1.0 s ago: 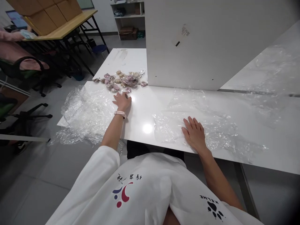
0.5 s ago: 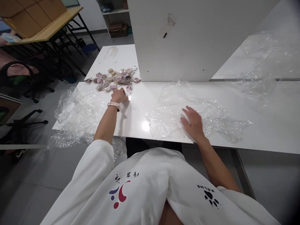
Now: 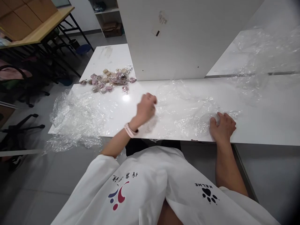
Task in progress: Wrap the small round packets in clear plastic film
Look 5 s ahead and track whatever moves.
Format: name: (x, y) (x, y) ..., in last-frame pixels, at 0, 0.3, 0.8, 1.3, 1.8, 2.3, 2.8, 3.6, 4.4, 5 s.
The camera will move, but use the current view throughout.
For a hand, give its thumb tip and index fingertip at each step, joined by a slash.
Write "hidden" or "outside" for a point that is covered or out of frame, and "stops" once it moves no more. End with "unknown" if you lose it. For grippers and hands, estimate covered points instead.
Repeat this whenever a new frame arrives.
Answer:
clear plastic film sheet: (185, 112) (189, 112) (191, 112) (184, 110) (189, 108) (189, 114) (190, 116) (193, 120) (188, 138) (180, 124)
small round pink packets: (136, 105) (145, 110) (166, 122) (163, 121) (166, 116) (167, 118) (167, 118) (166, 116) (176, 135) (176, 127)
left hand: (149, 105)/(154, 104) (174, 130)/(174, 119) (170, 136)/(167, 115) (155, 131)/(158, 128) (161, 112)/(163, 108) (167, 114)/(164, 113) (162, 115)/(160, 117) (167, 115)/(160, 107) (182, 141)/(182, 137) (170, 127)/(168, 124)
right hand: (212, 119)/(217, 114) (224, 118)/(226, 112) (222, 118)/(226, 111) (164, 134)/(159, 129) (168, 108)/(169, 111) (170, 117)/(171, 113) (171, 120)/(172, 117) (172, 116)/(176, 122) (190, 107)/(179, 113) (178, 130)/(175, 131)

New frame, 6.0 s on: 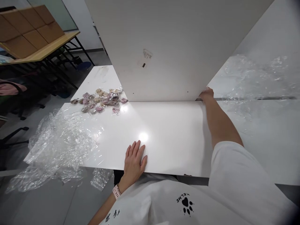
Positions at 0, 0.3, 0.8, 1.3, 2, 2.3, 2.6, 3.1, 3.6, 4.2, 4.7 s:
clear plastic film sheet: hidden hidden (154, 176) (160, 157) (149, 156) (149, 156) (149, 156) (149, 156) (149, 156) (151, 163) (153, 167)
left hand: (144, 156)/(145, 146) (144, 156)/(145, 146) (144, 149)/(146, 143) (147, 147)/(145, 130) (118, 110)/(113, 100) (118, 109)/(118, 103) (116, 111)/(119, 105) (113, 115)/(114, 105) (158, 156)/(156, 138) (130, 164)/(132, 163) (120, 171)/(123, 173)
right hand: (199, 85)/(199, 88) (223, 116)/(226, 113) (163, 180)/(155, 172) (200, 146)/(200, 152) (194, 149)/(191, 143) (153, 153)/(150, 143) (158, 163)/(154, 163) (153, 157)/(157, 162) (169, 154)/(166, 143) (150, 175)/(148, 165) (197, 184)/(191, 179)

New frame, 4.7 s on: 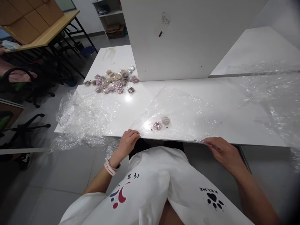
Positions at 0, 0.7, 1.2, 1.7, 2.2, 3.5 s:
clear plastic film sheet: (176, 117) (177, 109) (180, 108) (183, 118) (175, 114) (183, 115)
pair of round pink and beige packets: (161, 124) (161, 124) (163, 115) (166, 121) (165, 115) (180, 104)
left hand: (138, 136)/(140, 138) (141, 105)/(145, 103) (154, 114)/(155, 114) (158, 126)/(160, 120) (154, 107)/(155, 108) (172, 110)/(168, 111)
right hand: (208, 144)/(202, 142) (200, 106)/(199, 99) (172, 115)/(167, 112) (173, 126)/(172, 118) (176, 112)/(176, 114) (182, 122)/(171, 130)

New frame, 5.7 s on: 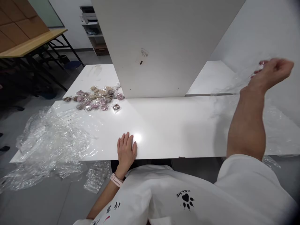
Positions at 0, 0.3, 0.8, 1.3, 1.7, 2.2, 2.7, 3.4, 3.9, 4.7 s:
clear plastic film sheet: (244, 84) (174, 90) (136, 141) (151, 139) (151, 139) (156, 137) (158, 133) (158, 127) (157, 129) (156, 129)
pair of round dark purple packets: hidden hidden (113, 109) (121, 113) (116, 116) (132, 122) (158, 150) (156, 149) (156, 149) (151, 151)
left hand: (135, 143)/(134, 136) (122, 132)/(129, 131) (108, 123)/(108, 117) (125, 114)/(120, 111) (115, 118)/(117, 114) (137, 125)/(135, 122) (151, 152)/(166, 144) (143, 128)/(140, 134) (152, 160)/(155, 139) (150, 135)/(149, 137)
right hand: (274, 61)/(262, 57) (140, 132)/(142, 134) (142, 149)/(138, 143) (158, 143)/(155, 141) (164, 141)/(163, 133) (163, 140)/(163, 125) (187, 157)/(177, 146) (169, 135)/(172, 136) (163, 160)/(160, 143) (167, 138)/(168, 137)

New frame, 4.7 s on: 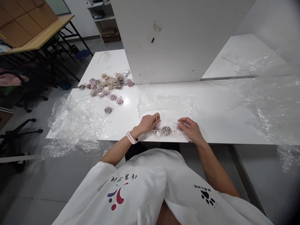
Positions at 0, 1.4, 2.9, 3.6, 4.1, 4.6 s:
clear plastic film sheet: (166, 114) (165, 109) (164, 112) (175, 126) (226, 72) hidden
pair of round dark purple packets: (162, 131) (160, 118) (164, 113) (179, 126) (226, 70) hidden
left hand: (160, 120)/(159, 122) (152, 123)/(155, 119) (153, 116)/(155, 106) (171, 121)/(168, 126) (147, 128)/(148, 123) (148, 128)/(149, 122)
right hand: (178, 123)/(178, 122) (175, 125)/(173, 119) (178, 113)/(178, 115) (185, 122)/(174, 122) (232, 66)/(225, 67) (220, 74)/(225, 74)

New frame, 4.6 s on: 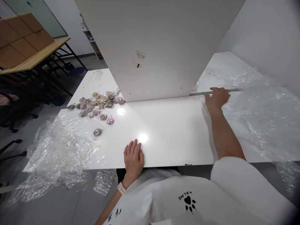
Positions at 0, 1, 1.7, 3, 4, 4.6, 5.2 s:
clear plastic film sheet: hidden hidden (149, 127) (162, 140) (164, 138) stops
left hand: (140, 151)/(141, 144) (136, 152)/(138, 148) (127, 143)/(138, 141) (128, 149)/(121, 156) (98, 131)/(98, 127) (99, 128)/(103, 122) (105, 133)/(103, 128)

